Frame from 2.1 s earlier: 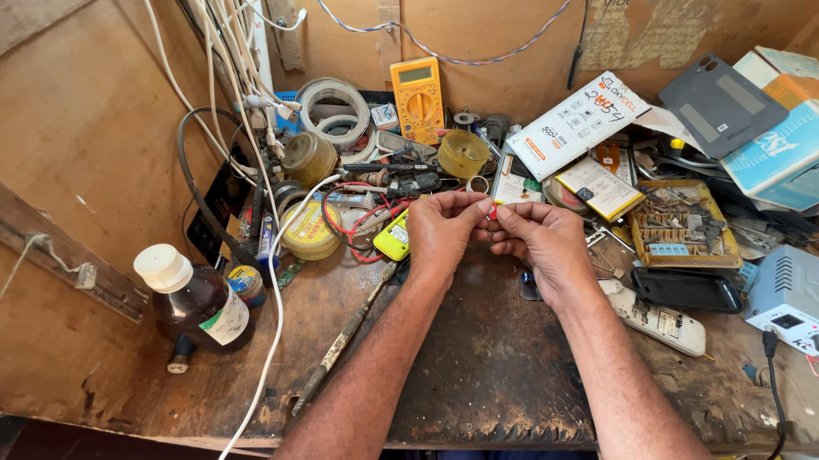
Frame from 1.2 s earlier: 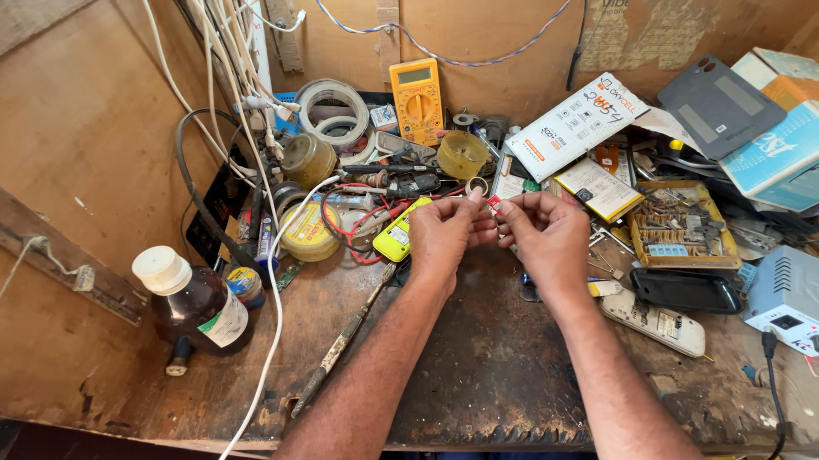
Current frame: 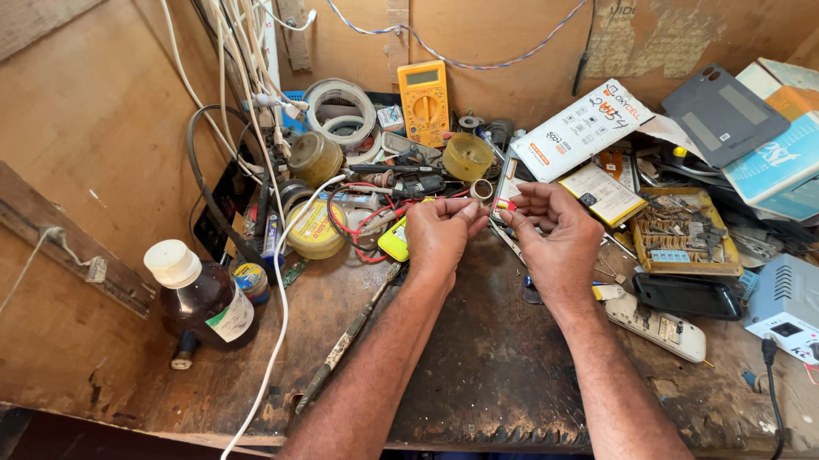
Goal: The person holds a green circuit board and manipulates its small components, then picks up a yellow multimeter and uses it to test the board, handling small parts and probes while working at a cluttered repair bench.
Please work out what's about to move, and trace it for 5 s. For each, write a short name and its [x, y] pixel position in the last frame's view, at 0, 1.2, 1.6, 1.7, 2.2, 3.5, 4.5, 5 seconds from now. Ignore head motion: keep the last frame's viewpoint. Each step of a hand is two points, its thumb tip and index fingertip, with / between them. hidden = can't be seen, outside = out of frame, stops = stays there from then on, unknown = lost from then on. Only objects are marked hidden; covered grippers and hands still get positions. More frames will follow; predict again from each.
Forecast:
small red SIM card: [507, 204] hidden [506, 203] [512, 210] [504, 213] [493, 216] [484, 201] [488, 212]
left hand: [475, 203]/[477, 200] [459, 180]/[459, 184] [462, 185]/[463, 188] [472, 190]/[474, 193] [471, 197]/[471, 193] [487, 213]/[487, 216] [481, 204]/[480, 189] [477, 199]/[478, 201]
right hand: [509, 211]/[519, 188] [478, 222]/[486, 211] [492, 209]/[496, 202] [498, 214]/[498, 205] [501, 214]/[496, 203] [499, 214]/[505, 190] [520, 202]/[518, 194] [512, 201]/[510, 198]

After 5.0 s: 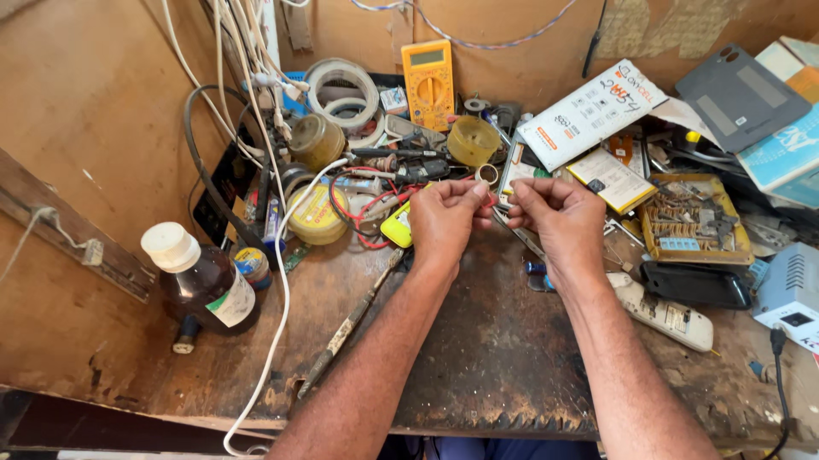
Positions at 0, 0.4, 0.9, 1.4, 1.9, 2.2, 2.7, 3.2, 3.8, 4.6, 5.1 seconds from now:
right hand: [517, 187]/[515, 184] [515, 190]/[514, 185] [517, 190]/[516, 190] [511, 196]/[507, 186] [514, 192]/[512, 192] [515, 195]/[511, 193] [514, 191]/[510, 197] stops

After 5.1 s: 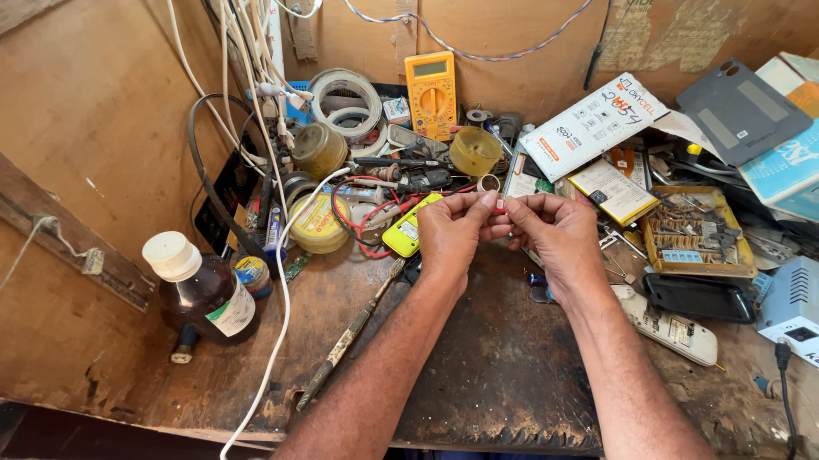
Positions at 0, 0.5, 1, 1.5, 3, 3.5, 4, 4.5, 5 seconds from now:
left hand: [490, 195]/[495, 195] [490, 191]/[498, 194] [493, 197]/[495, 199] [495, 198]/[496, 199] [487, 204]/[490, 196] [495, 190]/[501, 202] [491, 199]/[483, 185] [495, 202]/[484, 183] [491, 202]/[466, 181]
right hand: [511, 203]/[507, 209] [513, 205]/[509, 209] [514, 202]/[507, 209] [508, 205]/[505, 212] [500, 217]/[500, 202] [512, 202]/[510, 204] [516, 200]/[505, 205] [510, 205]/[507, 209] [508, 204]/[505, 208]

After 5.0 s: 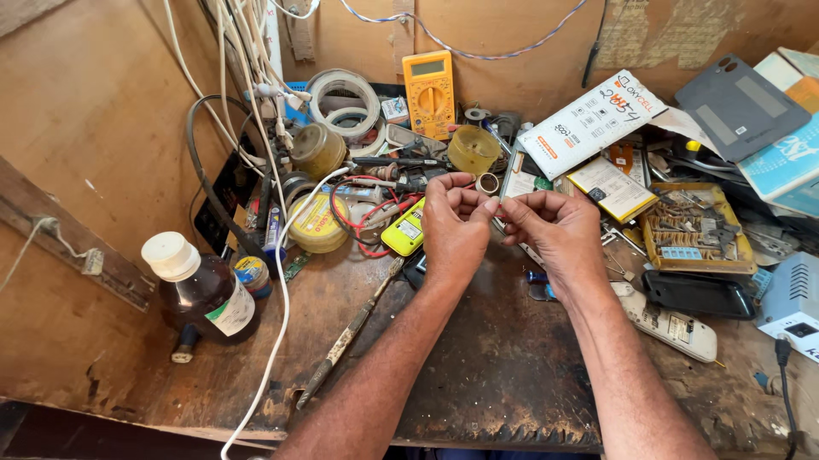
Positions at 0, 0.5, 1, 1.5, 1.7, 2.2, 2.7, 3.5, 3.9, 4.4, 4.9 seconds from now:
left hand: [491, 201]/[465, 180] [500, 208]/[478, 185] [486, 199]/[454, 190] [481, 199]/[448, 194] [488, 193]/[458, 182] [489, 196]/[459, 177] [488, 195]/[485, 199] [492, 191]/[491, 196] [490, 189]/[487, 196] [489, 192]/[488, 200] [476, 188]/[478, 197]
right hand: [508, 203]/[504, 207] [509, 205]/[508, 215] [496, 209]/[496, 215] [494, 208]/[491, 215] [509, 202]/[503, 211] [502, 205]/[497, 211] [503, 201]/[500, 206] [506, 197]/[501, 199] [501, 202]/[497, 204] [498, 202]/[496, 206] [489, 206]/[487, 208]

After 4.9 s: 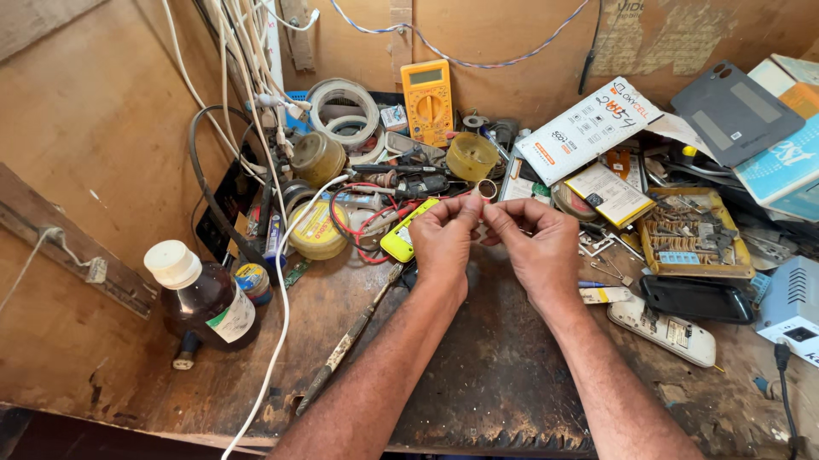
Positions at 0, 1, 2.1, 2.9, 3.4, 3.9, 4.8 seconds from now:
small red SIM card: hidden hidden [487, 202] [489, 204] [493, 200] [506, 194] [467, 215]
yellow-green mobile phone: [407, 233] [407, 233] [407, 233] [431, 214] [428, 196] [450, 204] [471, 217]
left hand: [475, 194]/[478, 203] [485, 192]/[487, 200] [476, 187]/[481, 195] [417, 222]/[408, 202] [429, 200]/[398, 176] [428, 169]/[455, 172] [452, 192]/[465, 170]
right hand: [488, 212]/[486, 213] [496, 207]/[494, 211] [500, 200]/[497, 198] [503, 201]/[499, 194] [507, 198]/[505, 192] [518, 193]/[519, 187] [482, 232]/[470, 218]

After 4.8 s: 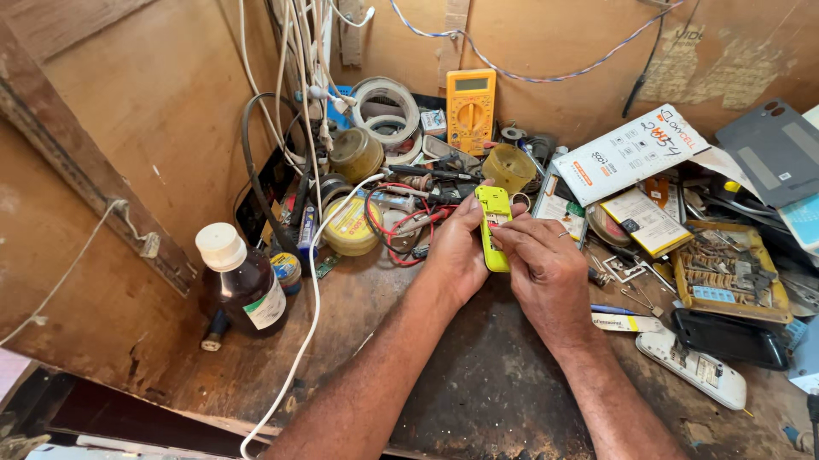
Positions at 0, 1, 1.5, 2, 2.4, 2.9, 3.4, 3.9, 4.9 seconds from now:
small red SIM card: [494, 226] hidden hidden hidden hidden [508, 234] [509, 227] [439, 187] [431, 181]
yellow-green mobile phone: [496, 229] [499, 230] [501, 231] [499, 232] [499, 232] [509, 239] [508, 231] [446, 192] [436, 181]
left hand: [477, 201]/[492, 180] [481, 200]/[501, 178] [482, 201]/[503, 180] [482, 204]/[500, 180] [482, 201]/[502, 179] [493, 206]/[512, 185] [492, 197]/[513, 178] [449, 175]/[450, 158] [443, 185]/[428, 164]
right hand: [507, 245]/[497, 229] [500, 244]/[498, 222] [502, 245]/[499, 227] [500, 245]/[500, 227] [502, 247]/[500, 231] [513, 229]/[518, 222] [516, 219]/[525, 219] [470, 264]/[481, 249] [468, 263]/[481, 256]

